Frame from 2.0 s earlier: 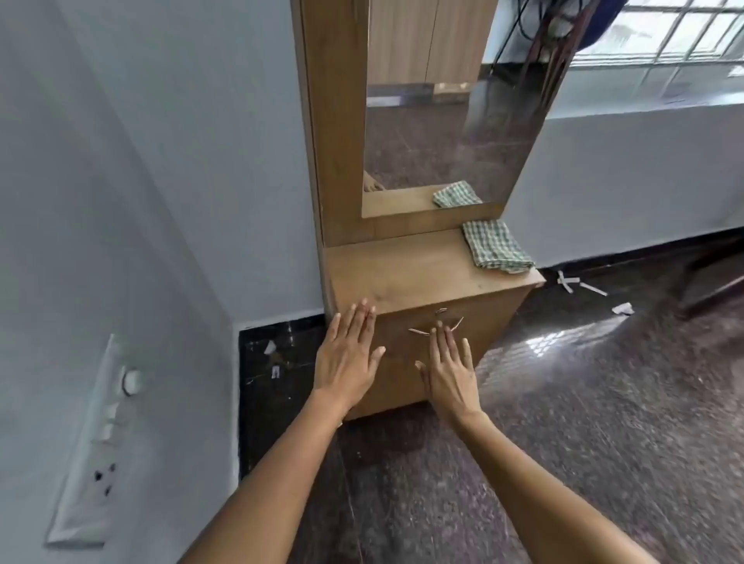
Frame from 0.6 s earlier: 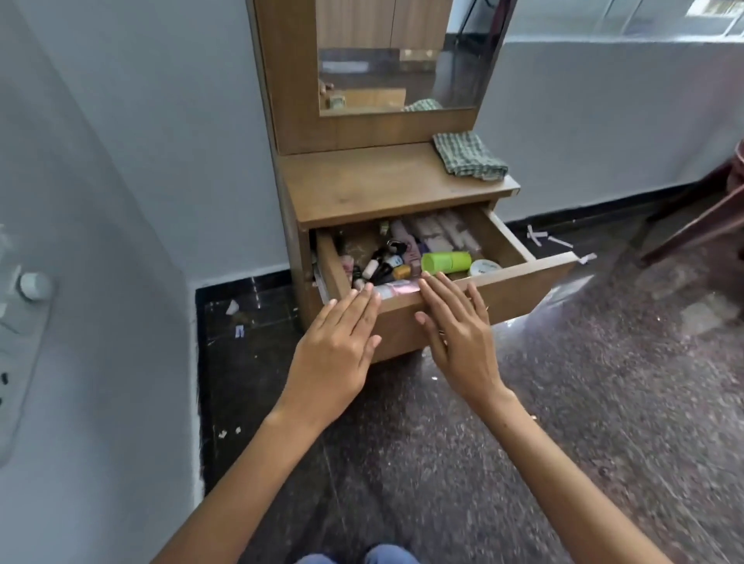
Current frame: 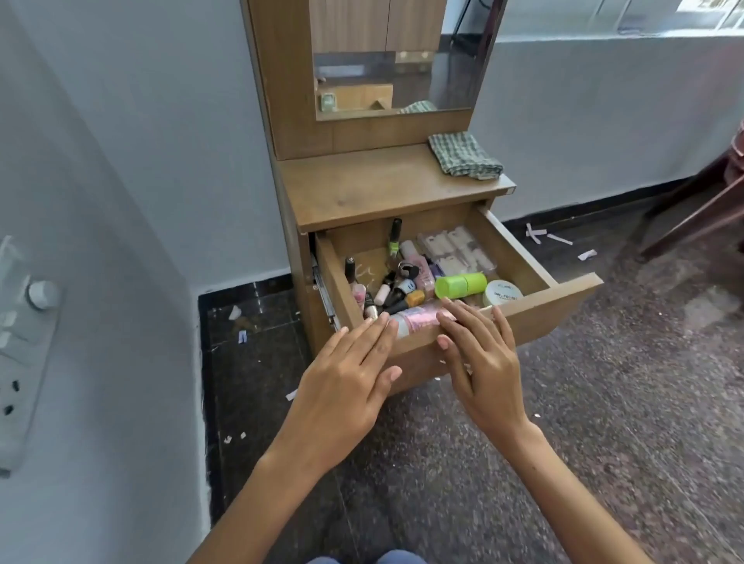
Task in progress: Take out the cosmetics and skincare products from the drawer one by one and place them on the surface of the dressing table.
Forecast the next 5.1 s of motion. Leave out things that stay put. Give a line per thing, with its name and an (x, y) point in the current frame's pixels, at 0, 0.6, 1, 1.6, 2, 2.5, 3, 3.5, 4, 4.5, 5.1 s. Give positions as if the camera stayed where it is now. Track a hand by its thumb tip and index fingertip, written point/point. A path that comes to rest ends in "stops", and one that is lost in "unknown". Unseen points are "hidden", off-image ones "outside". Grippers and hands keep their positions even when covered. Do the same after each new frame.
beige nail polish with tall black cap: (350, 272) (350, 272) (354, 267) (368, 204) (324, 176) (317, 170) (301, 153) (300, 147) (301, 144) (303, 129) (303, 129)
pink lip balm tube: (358, 293) (358, 293) (358, 293) (358, 293) (360, 293) (366, 239) (335, 150) (323, 141) (323, 142) (325, 134) (325, 134)
brown nail polish with wide black cap: (407, 271) (407, 271) (407, 271) (407, 271) (407, 271) (407, 271) (407, 271) (407, 271) (407, 271) (407, 271) (402, 256)
left hand: (396, 366)/(392, 321) (353, 266)/(350, 258) (353, 264)/(352, 262) (382, 219)/(382, 195) (339, 182)/(326, 167) (331, 187)/(320, 166) (313, 168)/(296, 156) (310, 167)/(293, 156) (310, 164)/(292, 151) (383, 250)/(379, 246) (386, 253)/(387, 241)
right hand: (445, 334)/(437, 313) (389, 263)/(382, 256) (361, 273)/(351, 263) (388, 191)/(380, 185) (371, 295)/(359, 283) (378, 230)/(371, 228) (338, 146)/(338, 133) (321, 164)/(325, 148) (319, 168)/(326, 151) (401, 226)/(399, 225) (403, 256)/(402, 247)

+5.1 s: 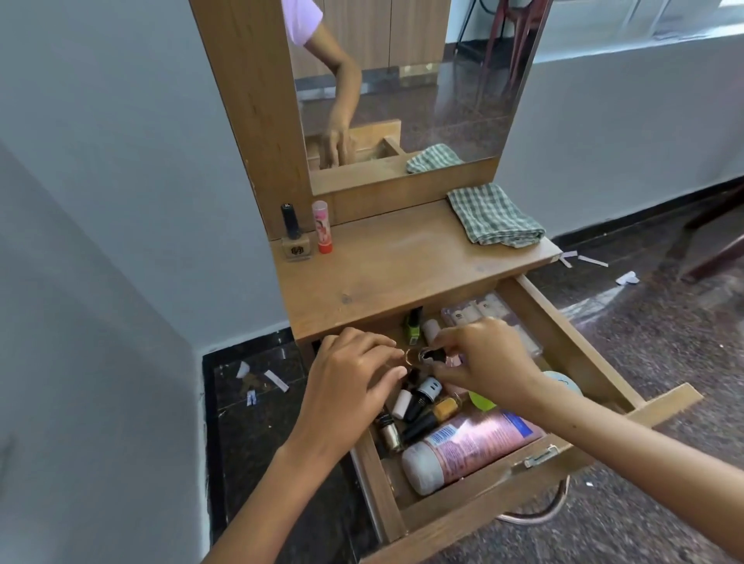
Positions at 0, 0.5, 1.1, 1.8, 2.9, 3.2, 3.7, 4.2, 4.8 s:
brown nail polish with wide black cap: (424, 356) (369, 286) (305, 270) (301, 260) stops
dark red bottle with pale pink cap: (405, 399) (405, 399) (405, 399) (405, 399) (331, 257) stops
blue-grey nail polish with black cap: (424, 397) (424, 397) (424, 397) (424, 397) (424, 397) (424, 397) (424, 397) (446, 370) (395, 255)
gold nail polish with wide black cap: (389, 433) (389, 433) (389, 433) (389, 433) (389, 433) (389, 433) (389, 433) (395, 437) (391, 363)
left hand: (405, 369)/(406, 351) (379, 304)/(370, 268) (322, 276)/(309, 265) (324, 299)/(303, 279) (352, 349)/(348, 311) (353, 351)/(346, 312) (403, 400)/(401, 389) (394, 423)/(406, 405) (409, 369)/(403, 343)
right hand: (427, 362)/(424, 346) (393, 284)/(382, 263) (304, 270)/(295, 246) (428, 373)/(411, 376) (336, 271)/(338, 254) (341, 275)/(350, 251) (434, 384)/(413, 387) (453, 375)/(431, 353) (385, 269)/(394, 250)

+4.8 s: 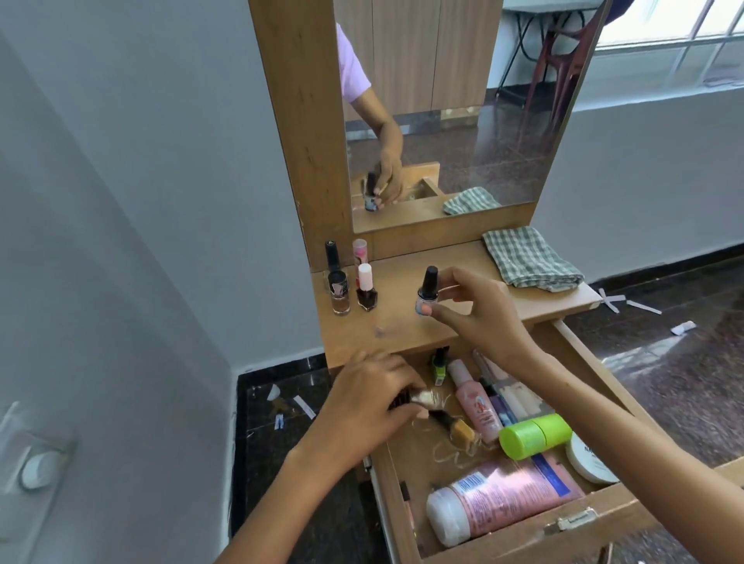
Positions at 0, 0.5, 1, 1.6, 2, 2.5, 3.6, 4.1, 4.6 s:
blue-grey nail polish with black cap: (428, 293) (391, 274) (386, 268) stops
gold nail polish with wide black cap: (420, 399) (355, 315) (370, 310) (412, 293) (402, 285) (395, 286) stops
mustard yellow nail polish: (458, 431) (458, 431) (458, 431) (458, 431) (458, 431) (458, 431) (393, 364) (341, 315) (343, 317)
left hand: (437, 407)/(432, 380) (370, 323)/(356, 307) (382, 319)/(369, 301) (393, 361)/(386, 333) (397, 367)/(385, 331) (394, 370)/(384, 333) (408, 359)/(398, 333) (358, 320)/(345, 300) (352, 333)/(327, 310)
right hand: (418, 306)/(427, 288) (385, 287)/(395, 271) (380, 342)/(381, 309) (408, 301)/(407, 282) (393, 291)/(403, 282) (384, 297)/(396, 287) (406, 375)/(407, 347) (408, 340)/(406, 335) (414, 449)/(413, 439)

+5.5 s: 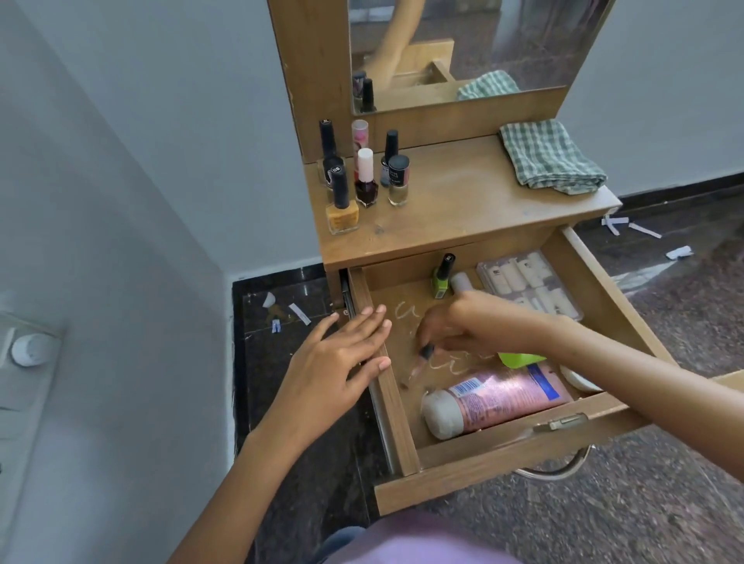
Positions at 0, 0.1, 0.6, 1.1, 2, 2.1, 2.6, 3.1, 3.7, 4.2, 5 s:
slim peach lip gloss with black cap: (420, 364) (427, 338) (414, 210) (393, 213) (384, 209) stops
lime green cylindrical bottle: (522, 357) (522, 357) (522, 357) (522, 357) (522, 357) (522, 357) (532, 349) (464, 243) (451, 169) (428, 170) (430, 167)
left hand: (389, 356)/(392, 316) (388, 357)/(391, 317) (396, 279)/(385, 245) (389, 260)/(383, 232) (409, 299)/(393, 259) (434, 329)/(425, 288) (483, 338)/(477, 309) (449, 281)/(425, 235) (434, 280)/(418, 239) (431, 294)/(413, 236) (412, 299)/(416, 239)
right hand: (437, 347)/(420, 347) (444, 328)/(431, 323) (420, 198)/(411, 183) (387, 222)/(394, 194) (439, 250)/(445, 233) (473, 275)/(473, 263) (527, 357)/(499, 329) (455, 268)/(456, 231) (428, 196)/(452, 150) (422, 192)/(446, 164) (450, 270)/(455, 262)

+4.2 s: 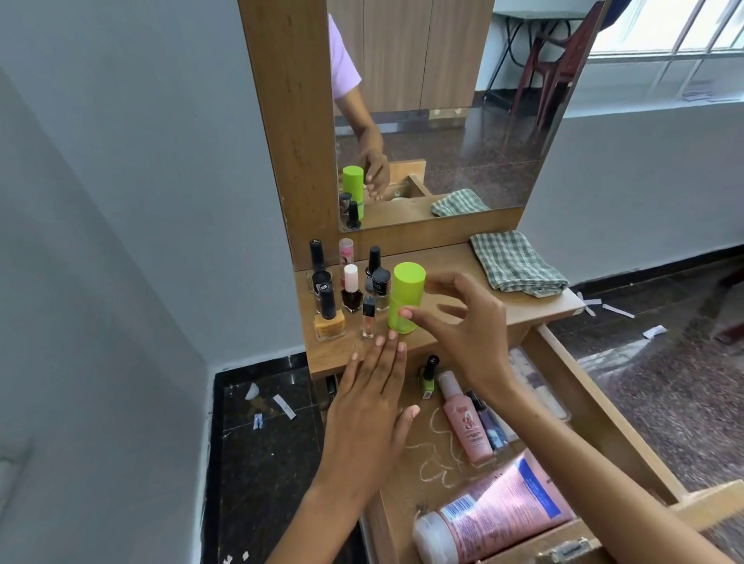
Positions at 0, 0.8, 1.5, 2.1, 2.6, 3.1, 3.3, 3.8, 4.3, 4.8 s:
green nail polish with black cap: (428, 379) (428, 395) (347, 334) stops
pink bottle with white cap: (465, 420) (465, 420) (465, 420) (465, 420) (452, 393) (431, 417) (436, 424) (446, 413) (471, 278) (427, 260)
left hand: (416, 401)/(397, 342) (399, 405)/(400, 345) (367, 424)/(341, 367) (394, 430)/(374, 370) (420, 393)/(412, 340) (401, 386)/(404, 331) (408, 388)/(407, 333) (387, 395)/(407, 337) (399, 395)/(404, 344) (406, 398)/(402, 337)
right hand: (402, 307)/(423, 280) (434, 377)/(437, 369) (354, 314)/(344, 302) (420, 351)/(419, 343) (460, 406)/(456, 393) (447, 418)/(440, 403) (440, 433)/(441, 405) (455, 427)/(447, 407) (453, 295)/(460, 272) (422, 281)/(427, 255)

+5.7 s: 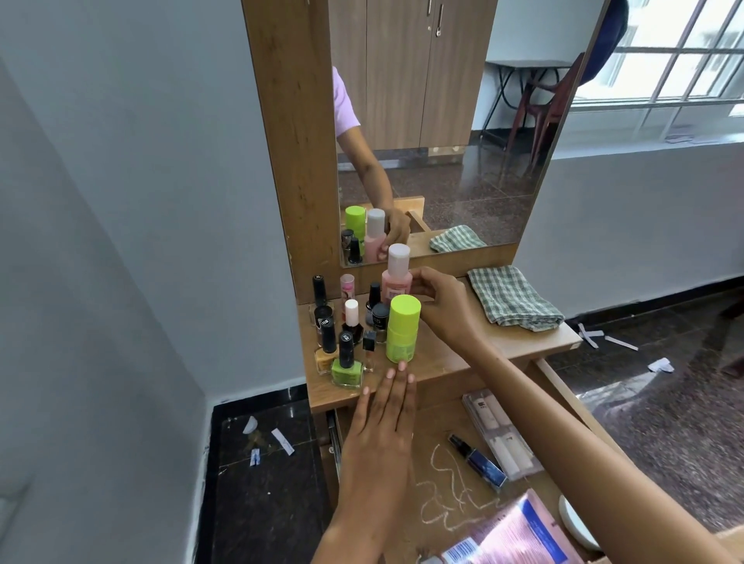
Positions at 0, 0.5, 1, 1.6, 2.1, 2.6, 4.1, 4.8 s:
small dark blue bottle: (481, 464) (481, 464) (475, 458) (429, 320) (416, 293) (416, 293) (416, 293) hidden
pink Vaseline lotion tube: (511, 536) (511, 536) (511, 536) (511, 536) (511, 536) outside (495, 357) (446, 304)
left hand: (401, 460)/(405, 381) (402, 439)/(406, 376) (401, 436)/(407, 374) (404, 445)/(406, 378) (415, 451)/(407, 379) (425, 442)/(413, 372) (470, 420)/(441, 377) (453, 446)/(429, 374)
right hand: (404, 301)/(401, 282) (467, 362)/(471, 352) (483, 451)/(475, 444) (427, 335)/(432, 314) (467, 348)/(468, 327) (510, 563)/(461, 531) (443, 389)/(463, 364) (437, 347)/(447, 306)

